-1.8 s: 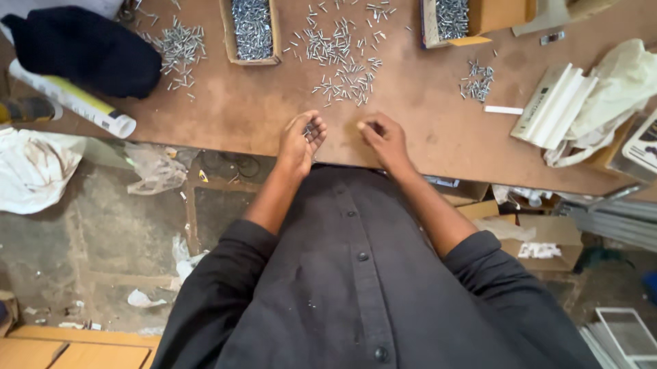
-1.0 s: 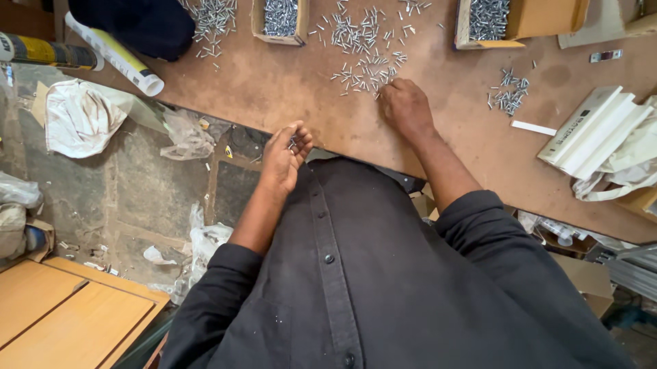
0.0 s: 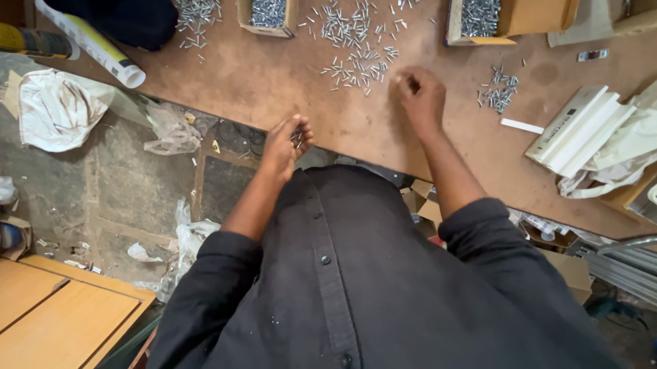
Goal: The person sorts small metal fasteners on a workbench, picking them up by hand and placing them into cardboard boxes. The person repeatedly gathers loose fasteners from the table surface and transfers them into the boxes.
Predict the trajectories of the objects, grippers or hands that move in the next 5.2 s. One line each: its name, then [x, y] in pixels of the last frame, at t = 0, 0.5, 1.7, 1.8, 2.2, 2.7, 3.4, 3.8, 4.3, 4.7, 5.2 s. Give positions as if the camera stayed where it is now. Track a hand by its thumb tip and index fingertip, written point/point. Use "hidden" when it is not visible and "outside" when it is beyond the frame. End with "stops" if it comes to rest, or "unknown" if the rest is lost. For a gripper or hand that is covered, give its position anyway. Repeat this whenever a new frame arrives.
handful of small silver screws: [298, 136] [288, 137] [292, 134] [293, 132] [290, 136] [290, 138] [307, 108] [291, 91] [186, 5] hidden hidden
left hand: [296, 116]/[303, 122] [284, 118]/[292, 121] [289, 113]/[297, 117] [291, 113]/[299, 116] [288, 115]/[295, 118] [288, 119]/[295, 121] [292, 82]/[315, 87] [272, 56]/[300, 65] outside outside [215, 99]/[228, 96]
right hand: [400, 79]/[403, 72] [398, 56]/[397, 51] [414, 39]/[417, 42] [395, 45]/[397, 43] [403, 36]/[401, 37] [381, 48]/[387, 41] [363, 56]/[339, 60] [343, 82]/[325, 76] [342, 124]/[328, 127] [358, 114]/[349, 117] [389, 42]/[393, 35]

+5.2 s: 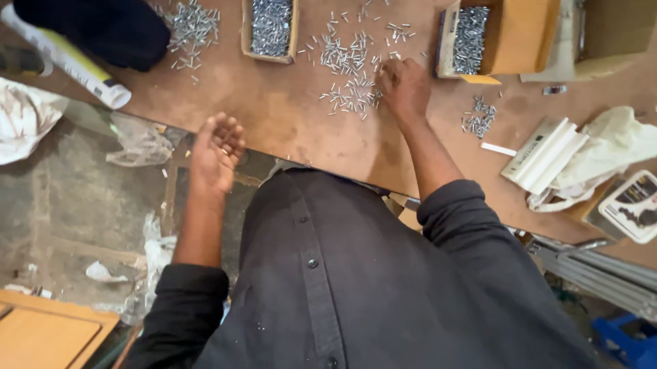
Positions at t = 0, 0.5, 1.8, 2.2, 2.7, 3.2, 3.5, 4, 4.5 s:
small bunch of silver screws: hidden hidden hidden hidden hidden [391, 94] [372, 118] [322, 142] [287, 121]
left hand: [209, 122]/[222, 118] [233, 149]/[242, 142] [245, 151]/[254, 145] [244, 156]/[251, 149] [249, 156]/[255, 150] [260, 156]/[269, 151] [295, 137]/[308, 134] [312, 121]/[335, 120] [281, 111]/[299, 101]
right hand: [382, 72]/[386, 66] [384, 65]/[384, 65] [369, 86]/[368, 75] [373, 83]/[368, 73] [369, 75]/[372, 71] [406, 77]/[389, 79] [414, 90]/[369, 84] [388, 132]/[335, 109] [391, 143]/[359, 140]

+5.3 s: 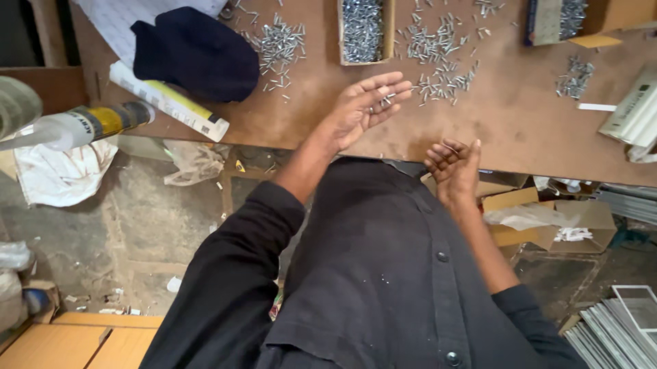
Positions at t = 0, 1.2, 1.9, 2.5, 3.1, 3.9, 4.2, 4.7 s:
small bunch of silver screws: [383, 101] [366, 76] hidden hidden hidden hidden hidden hidden
left hand: [384, 89]/[398, 77] [350, 53]/[377, 52] [367, 29]/[365, 6] [275, 24]/[276, 21] [274, 8]/[272, 8] [273, 38]/[273, 25] [273, 39]/[269, 33] [264, 14]/[263, 11]
right hand: [480, 143]/[447, 144] [476, 146]/[446, 148] [472, 148]/[447, 151] [478, 155]/[452, 158] [473, 154]/[448, 158] [468, 155]/[447, 159] stops

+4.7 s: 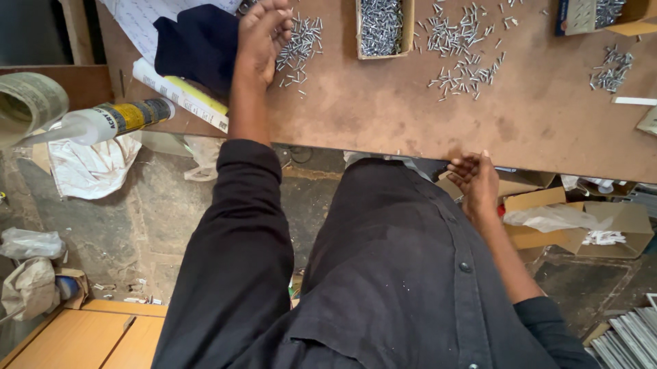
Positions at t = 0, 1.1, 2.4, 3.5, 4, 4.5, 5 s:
small bunch of silver screws: [279, 31] [294, 31] [362, 38] hidden hidden hidden hidden
left hand: [283, 9]/[282, 6] [310, 27]/[301, 26] [366, 20]/[362, 19] [272, 27]/[270, 29] [273, 23]/[274, 22] [277, 31]/[275, 32] [287, 19]/[279, 26]
right hand: [488, 153]/[466, 157] [477, 152]/[461, 155] [473, 152]/[457, 155] [470, 156]/[453, 160] stops

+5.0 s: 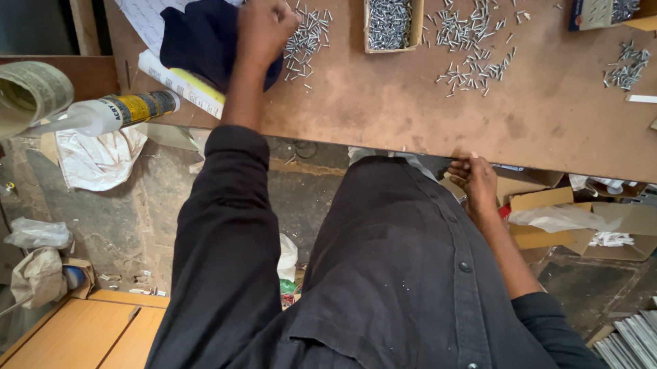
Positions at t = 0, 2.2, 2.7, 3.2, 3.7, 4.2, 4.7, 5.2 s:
left hand: [293, 11]/[285, 19] outside unknown
right hand: [475, 155]/[462, 160] [467, 166]/[455, 168] [471, 165]/[459, 167] [472, 167]/[461, 170] [472, 155]/[464, 158] [484, 134]/[478, 138] [484, 126]/[485, 119] [513, 62]/[517, 55]

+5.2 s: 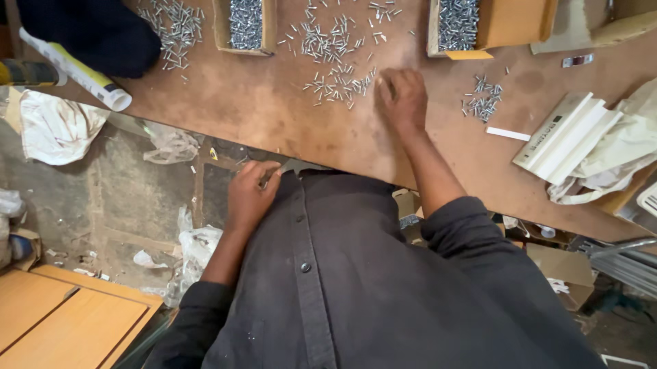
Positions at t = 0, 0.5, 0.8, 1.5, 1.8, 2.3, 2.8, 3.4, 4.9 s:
small bunch of silver screws: hidden hidden hidden hidden hidden hidden [383, 71] [407, 108] [482, 104]
left hand: [278, 172]/[275, 164] [274, 185]/[271, 177] [264, 186]/[262, 178] [256, 126]/[255, 118] [221, 134]/[221, 125] [221, 142]/[220, 134] [253, 152]/[252, 145] [253, 163]/[252, 155] [252, 165]/[251, 157]
right hand: [380, 80]/[383, 74] [366, 60]/[372, 52] [374, 57]/[382, 53] [382, 77]/[387, 73] [386, 72]/[390, 66] [380, 76]/[382, 71] [372, 72]/[376, 66] [418, 99]/[412, 94] [488, 117]/[527, 97]

